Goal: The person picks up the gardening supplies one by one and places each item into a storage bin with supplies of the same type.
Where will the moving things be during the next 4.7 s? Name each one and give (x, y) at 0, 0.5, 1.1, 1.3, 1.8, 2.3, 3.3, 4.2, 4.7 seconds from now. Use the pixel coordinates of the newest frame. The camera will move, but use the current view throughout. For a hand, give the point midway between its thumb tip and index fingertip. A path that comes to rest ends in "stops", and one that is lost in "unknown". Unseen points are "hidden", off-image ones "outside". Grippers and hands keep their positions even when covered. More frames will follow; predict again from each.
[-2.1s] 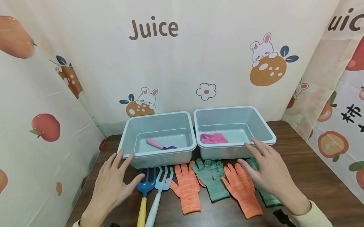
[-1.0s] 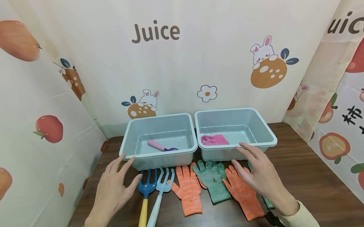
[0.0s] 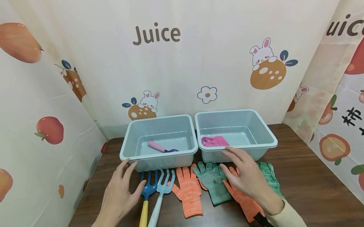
left hand: (139, 174) (144, 182) (148, 187) (148, 188) (149, 193) (150, 195) (148, 196) (149, 202) (148, 205)
right hand: (223, 160) (219, 162) (215, 162) (212, 161) (205, 160) (202, 161) (192, 155) (186, 153) (187, 154)

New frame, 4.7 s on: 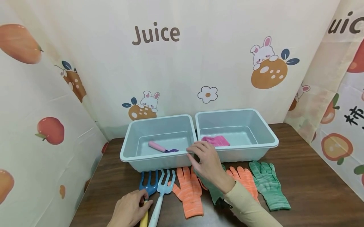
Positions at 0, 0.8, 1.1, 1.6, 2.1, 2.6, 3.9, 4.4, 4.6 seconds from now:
dark blue garden fork with yellow handle: (147, 199) (144, 199) (143, 198) (140, 197) (140, 197) (143, 197) (143, 194) (145, 191) (145, 191)
left hand: (148, 205) (145, 205) (145, 203) (141, 201) (142, 200) (145, 201) (144, 196) (145, 194) (145, 194)

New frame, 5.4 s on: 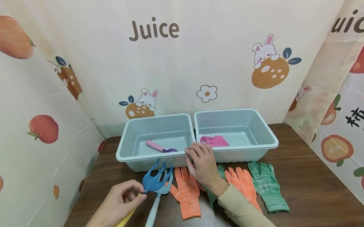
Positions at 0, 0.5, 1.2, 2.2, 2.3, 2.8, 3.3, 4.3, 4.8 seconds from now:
dark blue garden fork with yellow handle: (144, 193) (144, 192) (148, 170) (146, 154) (146, 153) (146, 150) (146, 149) (153, 138) (157, 136)
left hand: (143, 196) (144, 195) (150, 173) (145, 156) (145, 155) (145, 152) (145, 151) (152, 142) (158, 139)

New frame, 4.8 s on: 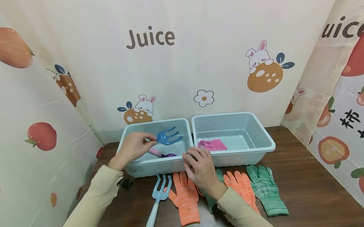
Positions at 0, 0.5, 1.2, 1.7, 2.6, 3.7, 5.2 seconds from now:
dark blue garden fork with yellow handle: (155, 140) (156, 141) (155, 145) (154, 147) (161, 156) stops
left hand: (156, 143) (156, 145) (156, 148) (155, 149) (149, 144) (150, 154) (152, 196)

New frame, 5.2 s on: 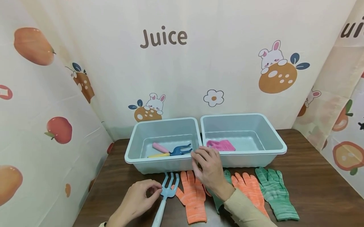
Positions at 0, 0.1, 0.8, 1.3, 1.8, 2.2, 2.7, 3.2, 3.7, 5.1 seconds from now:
left hand: (160, 192) (161, 193) (166, 204) (167, 208) (168, 210) (168, 210) (167, 209) (166, 207) (168, 203) (168, 202)

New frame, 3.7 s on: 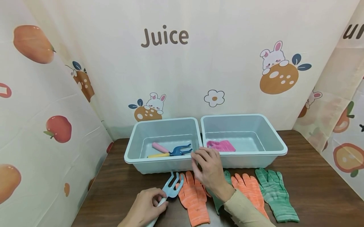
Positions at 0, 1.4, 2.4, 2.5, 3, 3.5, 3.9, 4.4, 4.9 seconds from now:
light blue garden fork: (163, 200) (165, 199) (162, 197) (162, 197) (162, 195) (160, 191) (159, 188) (160, 182) (158, 175)
left hand: (167, 203) (168, 202) (164, 200) (164, 200) (163, 198) (161, 195) (160, 191) (159, 186) (157, 180)

